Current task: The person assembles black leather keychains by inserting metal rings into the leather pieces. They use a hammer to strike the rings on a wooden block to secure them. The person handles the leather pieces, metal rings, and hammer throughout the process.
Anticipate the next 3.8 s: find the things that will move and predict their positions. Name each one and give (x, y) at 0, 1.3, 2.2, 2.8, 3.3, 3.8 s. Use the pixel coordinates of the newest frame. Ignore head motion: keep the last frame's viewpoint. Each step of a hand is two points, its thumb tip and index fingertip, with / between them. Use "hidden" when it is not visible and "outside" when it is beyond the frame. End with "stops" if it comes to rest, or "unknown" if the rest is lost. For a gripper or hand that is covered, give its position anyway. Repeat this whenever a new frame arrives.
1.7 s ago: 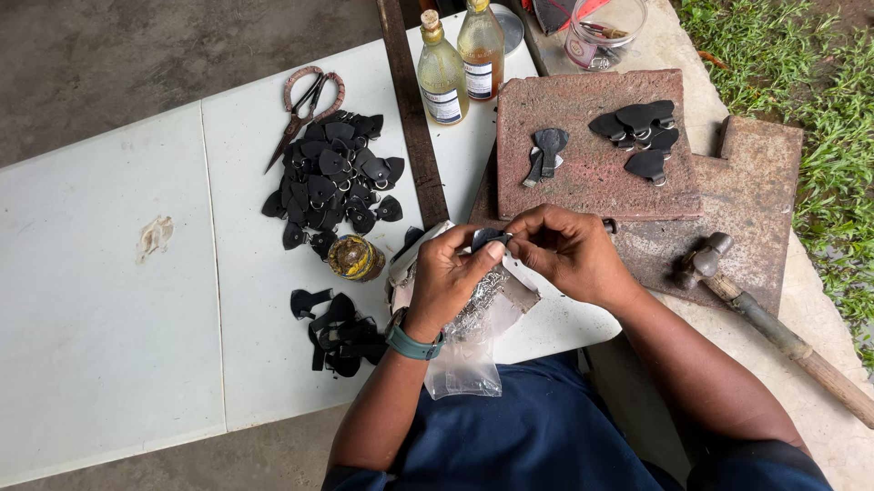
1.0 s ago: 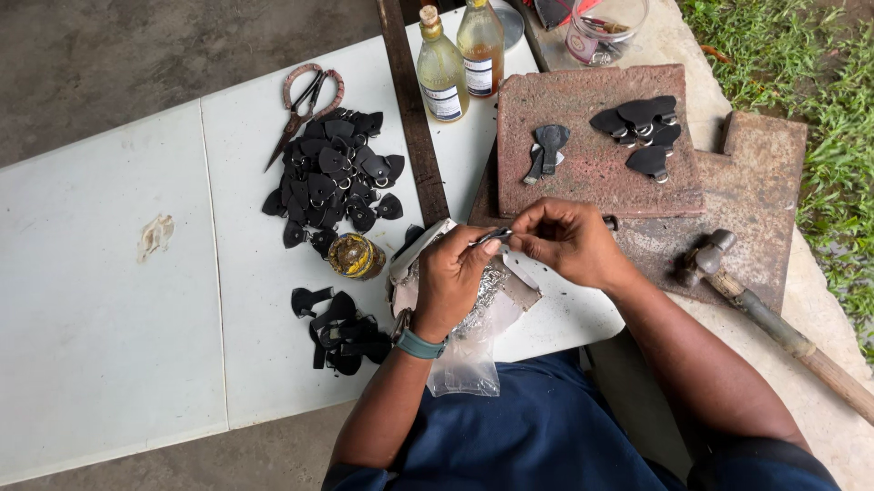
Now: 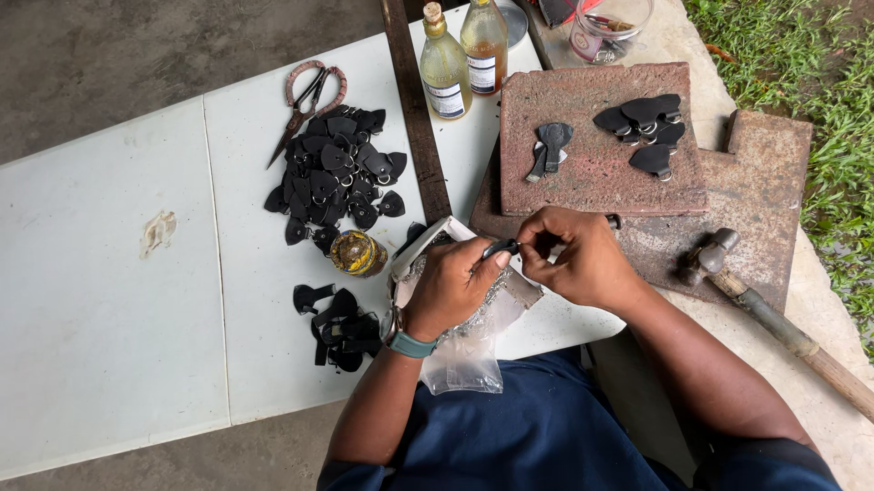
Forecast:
black leather keychain piece: (500, 248) (509, 268) (539, 306) (528, 270) (539, 246) (605, 164)
left hand: (503, 258)/(497, 255) (512, 265)/(523, 276) (544, 320)/(501, 322) (520, 277)/(514, 288) (527, 262)/(525, 262) (549, 152)/(542, 118)
right hand: (529, 263)/(530, 252) (537, 282)/(539, 269) (558, 311)/(574, 309) (546, 278)/(556, 278) (558, 260)/(555, 251) (614, 185)/(616, 164)

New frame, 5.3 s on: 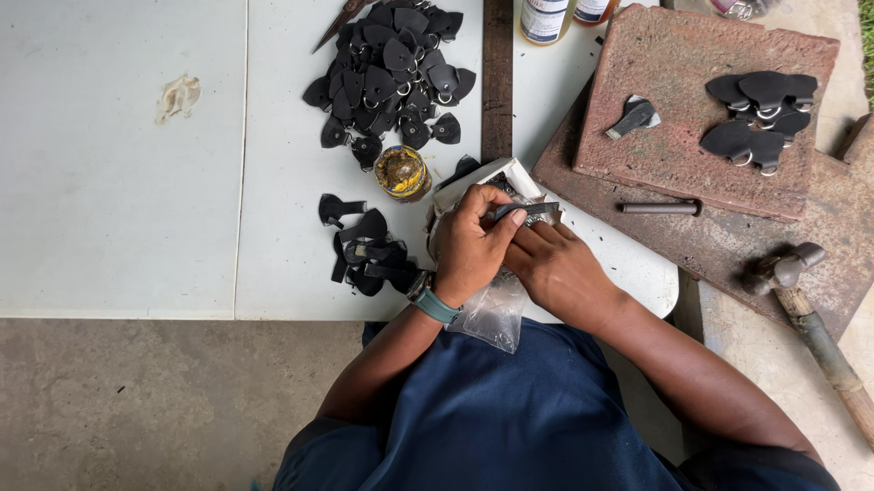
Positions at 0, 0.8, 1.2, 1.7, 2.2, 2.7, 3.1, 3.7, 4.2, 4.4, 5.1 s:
black leather keychain piece: (519, 211) (518, 212) (528, 209) (545, 211) (550, 216) (555, 209) (555, 215) (558, 220) (551, 204) (567, 204) (607, 264)
small metal D-ring: hidden (564, 215) (589, 191) (576, 207) (561, 215) (569, 217) hidden hidden hidden hidden hidden
left hand: (522, 212)/(506, 205) (517, 210)/(516, 197) (521, 206)/(520, 198) (530, 205)/(529, 196) (539, 210)/(541, 204) (533, 200)/(551, 197) (533, 201)/(553, 211) (544, 209)/(561, 214) (547, 211)/(546, 182) (551, 210)/(542, 177) (595, 268)/(592, 256)
right hand: (522, 272)/(510, 254) (576, 226)/(569, 210) (620, 202)/(598, 178) (618, 220)/(577, 191) (608, 229)/(566, 196) (576, 224)/(573, 201) (575, 222)/(577, 202) (568, 224)/(577, 205) (577, 216)/(578, 195) (586, 221)/(596, 188) (608, 285)/(622, 270)

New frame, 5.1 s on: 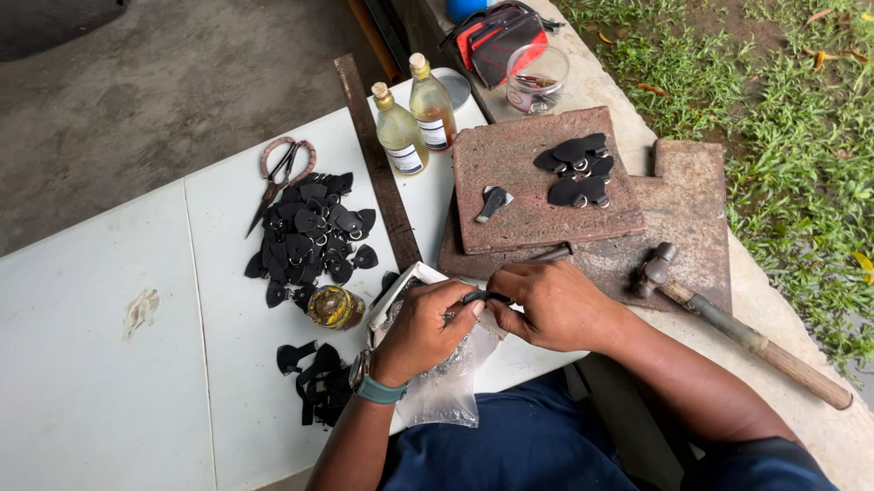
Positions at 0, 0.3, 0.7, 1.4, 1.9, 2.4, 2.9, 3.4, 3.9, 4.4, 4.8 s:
black leather keychain piece: (477, 296) (495, 323) (543, 198) (543, 182) stops
black leather keychain piece: (493, 202) (493, 202) (491, 201) (446, 233) (397, 278) (403, 277) (412, 274) (426, 278) (431, 281) (438, 284) (438, 287)
small metal D-ring: hidden hidden hidden hidden hidden hidden (454, 266) (466, 269) (459, 274) (460, 283) hidden
left hand: (480, 304)/(478, 296) (501, 329)/(489, 326) (492, 216)/(486, 214) (458, 234)/(447, 227) (391, 278)/(383, 272) (397, 280)/(392, 271) (406, 279)/(403, 270) (414, 278)/(410, 271) (422, 282)/(420, 275) (427, 279)/(435, 268) (426, 277)/(445, 276)
right hand: (497, 313)/(503, 298) (512, 337)/(525, 330) (551, 209)/(555, 198) (502, 272)/(496, 264) (450, 332)/(449, 327) (466, 300)/(447, 290) (483, 267)/(464, 265) (489, 254)/(462, 256) (491, 251)/(456, 263) (471, 280)/(458, 268) (462, 287)/(460, 267)

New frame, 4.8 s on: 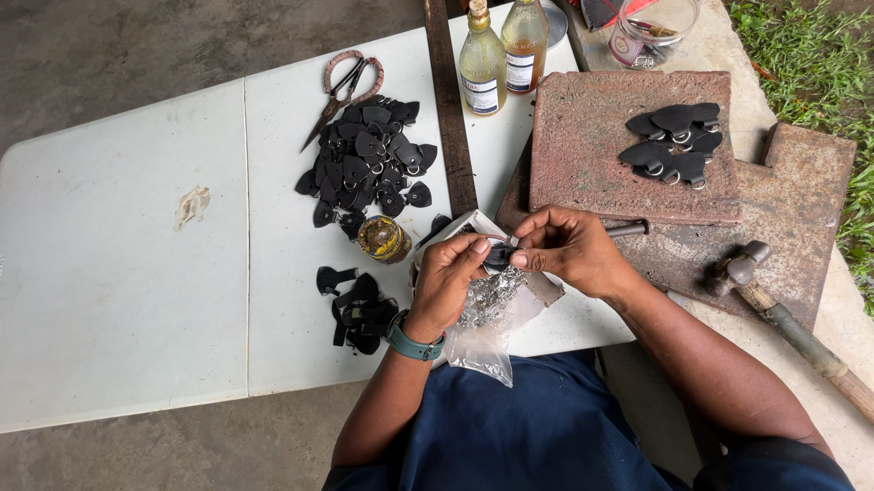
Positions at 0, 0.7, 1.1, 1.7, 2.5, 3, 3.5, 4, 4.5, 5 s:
black leather keychain piece: (497, 255) (501, 258) (501, 260) (517, 244) (522, 250) (552, 257) (589, 315) (593, 287) (595, 198) (590, 199)
cylindrical metal rod: (625, 228) (625, 228) (625, 228) (625, 228) (625, 228) (625, 228) (625, 228) (625, 228) (595, 243) (533, 254)
left hand: (482, 242)/(501, 244) (490, 245)/(507, 250) (494, 248)/(506, 247) (520, 249)/(520, 239) (528, 256)/(529, 252) (551, 264)/(551, 252) (589, 322)/(586, 312) (596, 296)/(588, 290) (573, 219)/(588, 184) (439, 303)/(433, 298)
right hand: (517, 259)/(518, 238) (514, 267)/(521, 246) (512, 264)/(522, 247) (543, 256)/(544, 225) (546, 259)/(549, 238) (557, 276)/(559, 257) (599, 331)/(612, 325) (608, 302)/(628, 305) (622, 254)/(612, 237) (564, 267)/(562, 254)

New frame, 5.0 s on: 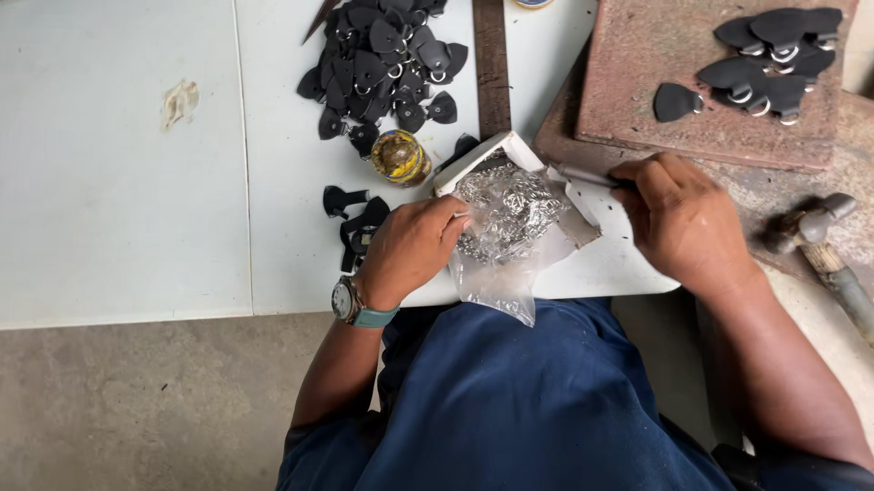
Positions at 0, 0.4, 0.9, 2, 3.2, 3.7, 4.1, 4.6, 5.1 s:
black leather keychain piece: (675, 102) (675, 102) (675, 102) (660, 116) (644, 164) hidden hidden hidden hidden
bunch of black leather keychains: (774, 56) (774, 56) (774, 56) (774, 56) (774, 56) (658, 78) (649, 100) (674, 66) (720, 72)
cylindrical metal rod: (590, 177) (505, 213) hidden (520, 239) stops
thin metal hole punch: hidden hidden hidden (570, 104) (572, 80) (562, 79) (592, 90) (581, 79) (568, 65)
clear plastic bag of metal rings: (503, 235) (501, 249) (505, 247) (550, 267) stops
left hand: (466, 222)/(460, 216) (478, 189)/(484, 174) (494, 172)/(494, 169) (570, 109)/(577, 97) (585, 91)/(576, 74) (573, 85)/(567, 65) (589, 116)/(572, 107) (583, 107)/(571, 102) (585, 73)/(578, 64)
right hand: (620, 193)/(622, 177) (543, 227)/(536, 210) (528, 244)/(508, 222) (644, 145)/(653, 108) (687, 187)/(788, 107) (582, 119)/(649, 43) (720, 164)/(727, 129) (605, 111)/(619, 89) (601, 124)/(612, 113)

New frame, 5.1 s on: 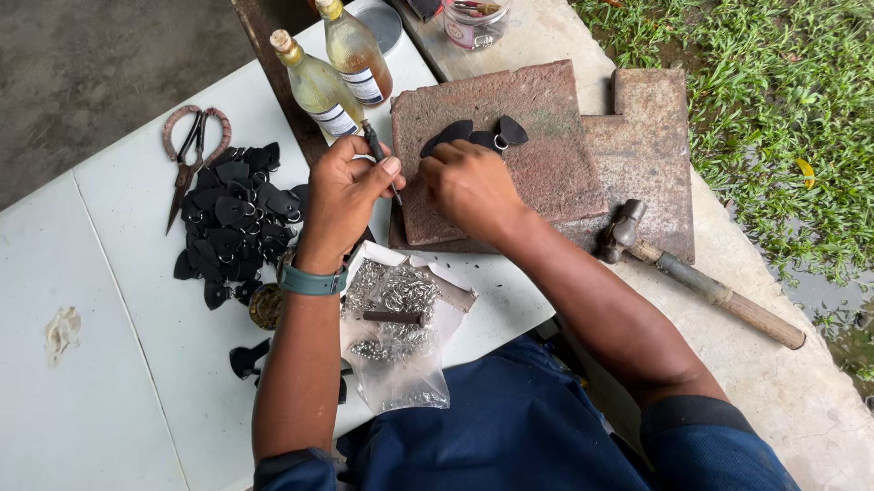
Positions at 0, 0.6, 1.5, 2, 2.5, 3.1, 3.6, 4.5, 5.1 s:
black leather keychain piece: hidden (525, 189) (554, 175) (545, 199) (545, 199) (545, 199) (545, 199) (545, 199) (523, 172)
thin metal hole punch: (380, 158) (496, 155) (538, 145) (531, 159) (541, 167) (540, 161) (547, 176) (543, 185) (491, 138)
ball-peen hammer: (695, 280) (695, 280) (695, 280) (695, 280) (695, 280) (692, 214) (729, 80) (843, 89) (671, 202)
left hand: (395, 161)/(389, 154) (515, 172)/(506, 162) (555, 160)/(548, 152) (546, 169)/(537, 164) (557, 179)/(543, 168) (555, 175)/(542, 171) (555, 187)/(544, 176) (544, 198)/(549, 190) (491, 134)/(502, 147)
right hand: (432, 189)/(437, 178) (532, 216)/(547, 186) (550, 226)/(552, 201) (552, 252)/(546, 214) (565, 253)/(562, 218) (682, 245)/(705, 237) (707, 105)/(715, 73) (709, 111)/(712, 111) (654, 226)/(672, 213)

